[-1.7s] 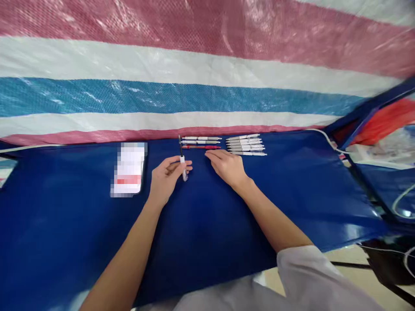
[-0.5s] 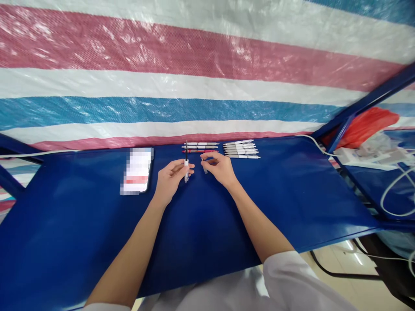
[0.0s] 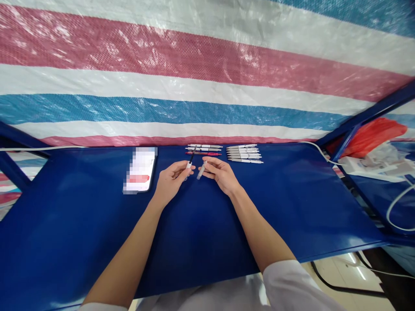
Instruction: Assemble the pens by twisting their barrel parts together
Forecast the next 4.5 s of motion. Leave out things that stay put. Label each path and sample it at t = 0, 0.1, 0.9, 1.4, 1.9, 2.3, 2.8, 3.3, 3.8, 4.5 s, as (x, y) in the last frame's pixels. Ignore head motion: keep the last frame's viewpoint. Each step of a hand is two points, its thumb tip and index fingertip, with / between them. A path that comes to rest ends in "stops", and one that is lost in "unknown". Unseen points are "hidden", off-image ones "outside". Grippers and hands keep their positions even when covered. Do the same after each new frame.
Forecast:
white pen body with refill: (189, 165) (189, 165) (193, 171) (195, 172) (198, 171) (202, 167) (207, 163) (208, 166) (203, 173) (204, 176)
grey pen grip barrel: (202, 170) (202, 171) (218, 152) (219, 153) (216, 156) (211, 158) (215, 156) (215, 159) (212, 161) (212, 164)
left hand: (193, 169)/(191, 164) (193, 170)/(191, 164) (193, 174)/(195, 168) (195, 176)/(197, 169) (198, 174)/(200, 168) (204, 170)/(206, 165) (209, 167)/(209, 162) (209, 169)/(210, 164) (207, 170)/(211, 173) (208, 175)/(210, 175)
right hand: (206, 164)/(203, 159) (205, 164)/(203, 159) (226, 146)/(227, 141) (228, 147)/(230, 142) (224, 151)/(226, 145) (218, 153)/(220, 147) (221, 150)/(221, 147) (218, 152)/(223, 154) (217, 154)/(216, 151) (216, 157)/(213, 153)

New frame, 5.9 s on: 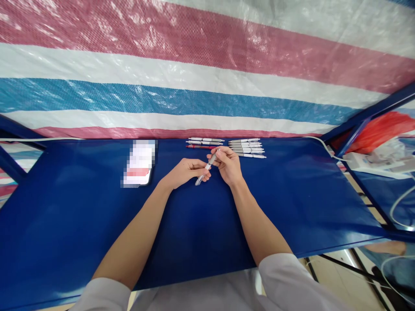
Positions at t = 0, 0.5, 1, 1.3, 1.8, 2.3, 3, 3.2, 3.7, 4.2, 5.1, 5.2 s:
left hand: (210, 171)/(211, 172) (211, 169)/(212, 168) (209, 172)/(211, 178) (210, 171)/(210, 171) (211, 173)/(211, 180) (212, 171)/(211, 167) (212, 173)/(214, 181) (213, 173)/(213, 181) (214, 170)/(214, 172) (212, 174)/(215, 180) (212, 168)/(216, 173) (211, 169)/(216, 174)
right hand: (216, 152)/(217, 150) (220, 149)/(220, 148) (217, 154)/(217, 153) (217, 151)/(223, 154) (218, 154)/(216, 152) (217, 151)/(225, 156) (217, 155)/(218, 154) (219, 156)/(219, 154) (218, 151)/(219, 151) (220, 155)/(216, 153) (220, 150)/(218, 147) (220, 152)/(218, 148)

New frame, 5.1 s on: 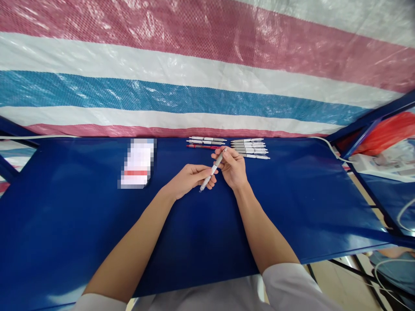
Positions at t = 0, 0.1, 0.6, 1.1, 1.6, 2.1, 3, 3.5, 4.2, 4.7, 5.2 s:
white pen body with refill: (211, 173) (211, 174) (211, 174) (211, 166) (210, 177) (211, 171) (194, 156) (201, 157) (229, 156) (230, 156) (226, 156)
grey pen grip barrel: (219, 161) (218, 161) (218, 163) (217, 160) (218, 165) (217, 161) (170, 148) (175, 161) (216, 162) (218, 157) (216, 157)
left hand: (214, 171)/(218, 176) (213, 171)/(219, 177) (214, 172)/(216, 180) (211, 168)/(213, 171) (214, 175)/(215, 184) (214, 172)/(215, 176) (197, 154)/(191, 155) (183, 154)/(197, 153) (201, 170)/(205, 156) (205, 174)/(205, 157) (206, 174)/(205, 158)
right hand: (223, 152)/(221, 149) (223, 154)/(220, 149) (223, 154)/(220, 151) (220, 151)/(219, 149) (221, 156)/(219, 154) (219, 152)/(218, 150) (211, 168)/(210, 160) (219, 158)/(217, 151) (248, 145)/(249, 144) (257, 149)/(252, 155) (254, 150)/(248, 157)

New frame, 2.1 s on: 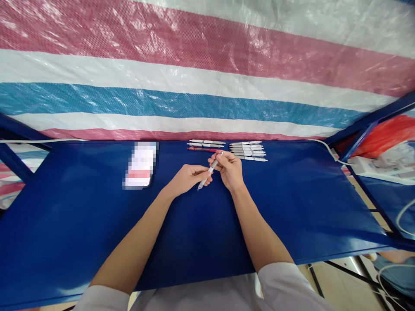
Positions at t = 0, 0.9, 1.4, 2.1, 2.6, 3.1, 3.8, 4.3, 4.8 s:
white pen body with refill: (209, 173) (193, 159) (199, 160) (227, 158) stops
grey pen grip barrel: (215, 163) (171, 151) (176, 163) (214, 164) (216, 159) stops
left hand: (212, 173)/(213, 178) (195, 156)/(190, 157) (182, 157)/(196, 155) (200, 172)/(204, 159) (204, 176)/(204, 160) stops
right hand: (216, 155)/(216, 153) (209, 170)/(209, 162) (217, 161)/(215, 153) (245, 148)/(246, 147) (254, 152)/(248, 157) (251, 153)/(245, 159) stops

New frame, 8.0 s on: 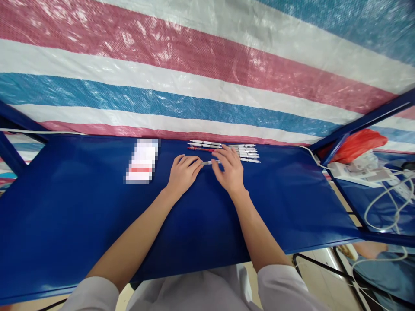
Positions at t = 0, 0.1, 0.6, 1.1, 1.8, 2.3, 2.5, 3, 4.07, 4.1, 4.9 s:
white pen body with refill: (211, 162) (208, 162) (221, 164) (231, 165) (242, 161) (242, 160) (242, 161) (243, 162) (250, 163) stops
grey pen grip barrel: (206, 163) (204, 162) (213, 164) (221, 165) (234, 160) (234, 160) (234, 161) (233, 161) (237, 161) stops
right hand: (214, 161)/(212, 153) (210, 167)/(203, 159) (208, 166)/(202, 166) (229, 166)/(223, 165) (243, 162)/(236, 160) (242, 161)/(235, 161) (242, 161)/(234, 161) (238, 163)/(231, 162) (212, 174)/(207, 166) stops

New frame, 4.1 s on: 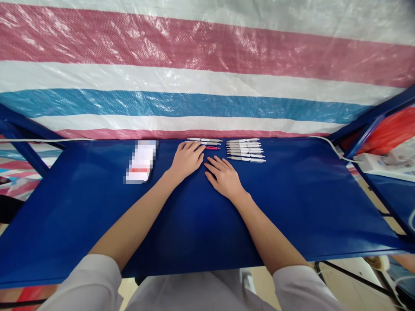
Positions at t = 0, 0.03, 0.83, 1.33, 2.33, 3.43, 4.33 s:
red pen: (206, 148) (206, 148) (204, 152) (204, 155) (208, 166) (210, 166) (209, 169)
left hand: (203, 153)/(206, 147) (203, 153)/(207, 147) (200, 153)/(205, 152) (200, 161)/(202, 158) (209, 168)/(212, 168) (209, 169)/(212, 166) (211, 172)/(212, 174)
right hand: (208, 172)/(204, 164) (208, 172)/(204, 164) (208, 172)/(204, 164) (212, 151)/(211, 147) (214, 149)/(216, 147) (216, 150)/(219, 148) (212, 153)/(216, 153)

